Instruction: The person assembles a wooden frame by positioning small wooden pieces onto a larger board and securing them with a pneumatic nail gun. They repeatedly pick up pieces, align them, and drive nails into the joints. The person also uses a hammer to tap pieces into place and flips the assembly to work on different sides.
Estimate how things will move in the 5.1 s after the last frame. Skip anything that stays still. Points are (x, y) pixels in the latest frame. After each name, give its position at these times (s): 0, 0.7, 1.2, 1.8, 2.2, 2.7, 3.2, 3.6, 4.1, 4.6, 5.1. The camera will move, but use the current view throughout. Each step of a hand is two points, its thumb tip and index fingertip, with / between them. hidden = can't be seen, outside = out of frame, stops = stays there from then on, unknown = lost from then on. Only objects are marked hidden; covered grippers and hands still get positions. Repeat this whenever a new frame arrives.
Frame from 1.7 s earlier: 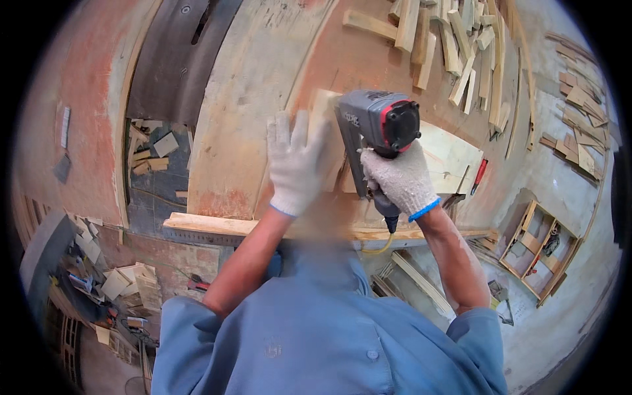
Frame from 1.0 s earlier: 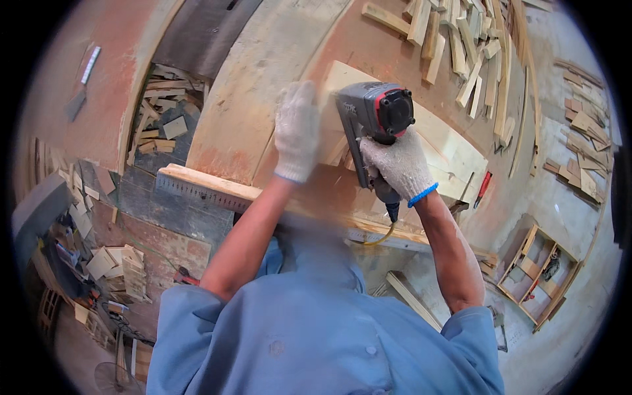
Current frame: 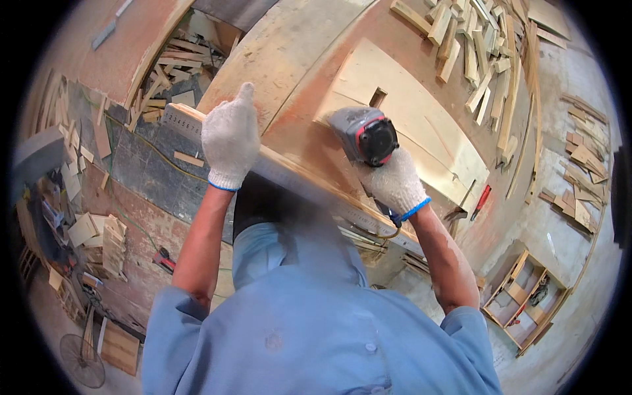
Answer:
grey pneumatic nail gun: (367, 146) (415, 106) (394, 146) (399, 156) (432, 125) (424, 145) (413, 162) (427, 182) (449, 203) (462, 208) (473, 217)
left hand: (248, 108)/(250, 83) (250, 111)/(252, 95) (252, 109)/(254, 94) (253, 109)/(253, 92) (352, 71)/(345, 44) (349, 72)/(342, 44) (349, 71)/(343, 44) (342, 69)/(335, 44) (335, 65)/(328, 41) (327, 60)/(318, 38) (325, 59)/(315, 39)
right hand: (361, 169)/(364, 160) (401, 124)/(402, 124) (386, 156)/(390, 150) (388, 169)/(387, 164) (415, 136)/(415, 137) (405, 160)/(404, 163) (394, 183)/(394, 177) (408, 197)/(410, 190) (427, 213)/(427, 211) (440, 215)/(440, 219) (453, 224)/(451, 227)

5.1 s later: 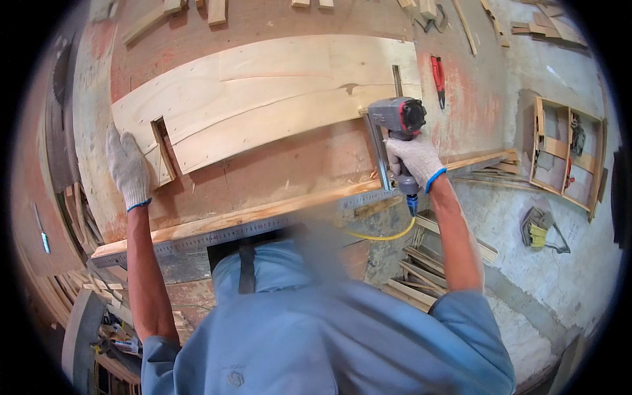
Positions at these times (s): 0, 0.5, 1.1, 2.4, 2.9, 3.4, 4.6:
grey pneumatic nail gun: (398, 124) (428, 122) (453, 118) (439, 128) stops
wooden-handled claw hammer: (415, 138) (415, 138) (415, 138) (409, 143) (426, 143) (393, 146) (406, 145)
left hand: (125, 135)/(114, 126) (122, 138)/(112, 129) (120, 138)/(111, 131) (257, 116)/(274, 85) (257, 118)/(274, 83) (258, 117)/(275, 81) (265, 116)/(279, 81)
right hand: (392, 143)/(393, 147) (417, 133)/(419, 140) (444, 130)/(446, 131) (398, 165)/(407, 169) (403, 164)/(398, 175) (382, 173)/(383, 181) (379, 181)/(377, 188)

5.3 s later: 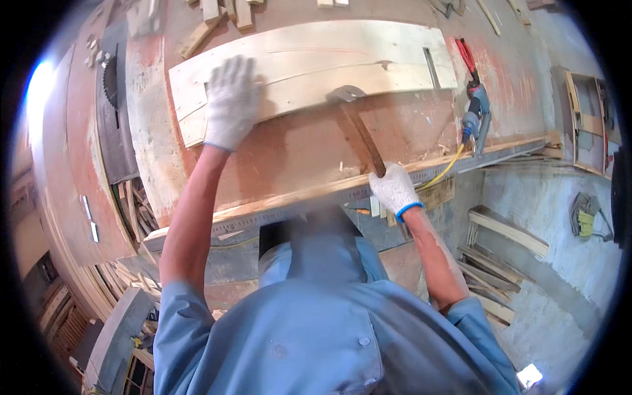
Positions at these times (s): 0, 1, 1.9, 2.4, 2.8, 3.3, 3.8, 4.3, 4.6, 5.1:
pale plywood panel with two slots: (316, 67) (316, 67) (316, 67) (316, 67) (316, 67) (316, 67) (316, 67) (304, 85) (266, 129) (225, 371)
wooden-handled claw hammer: (365, 138) (300, 142) (256, 150) (241, 118) (240, 102) (469, 91) (497, 123) stops
left hand: (256, 84)/(248, 59) (200, 101)/(189, 84) (193, 101)/(187, 86) (190, 104)/(177, 89) (186, 107)/(176, 92) (201, 114)/(174, 103) (207, 119)/(172, 105) (206, 140)/(178, 135) (199, 270)/(172, 266) outside
right hand: (372, 169)/(380, 175) (326, 167)/(333, 170) (286, 184)/(298, 181) (267, 148)/(283, 151) (267, 130)/(278, 137) (465, 117)/(465, 122) (455, 88)/(461, 84) (447, 62)/(445, 59) (437, 36)/(429, 38) (257, 329)/(257, 324)

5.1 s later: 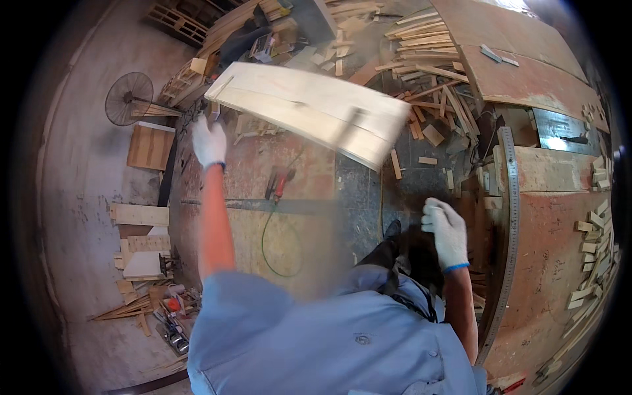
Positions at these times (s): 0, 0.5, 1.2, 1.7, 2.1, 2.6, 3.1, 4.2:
weathered brown stained board: (376, 346) (376, 346) (376, 346) (376, 346) (376, 346) (376, 346) (381, 336) outside
left hand: (226, 124)/(215, 117) (362, 255)/(362, 253) (523, 263)/(528, 259) (476, 372)/(476, 374) outside (461, 388)/outside unknown
right hand: (443, 210)/(436, 208) (464, 277)/(456, 284) (456, 305)/(448, 303) (386, 287)/(381, 282) (385, 295)/(383, 288) (360, 288)/(359, 289) (373, 317)/(374, 312) (474, 348)/(476, 343)

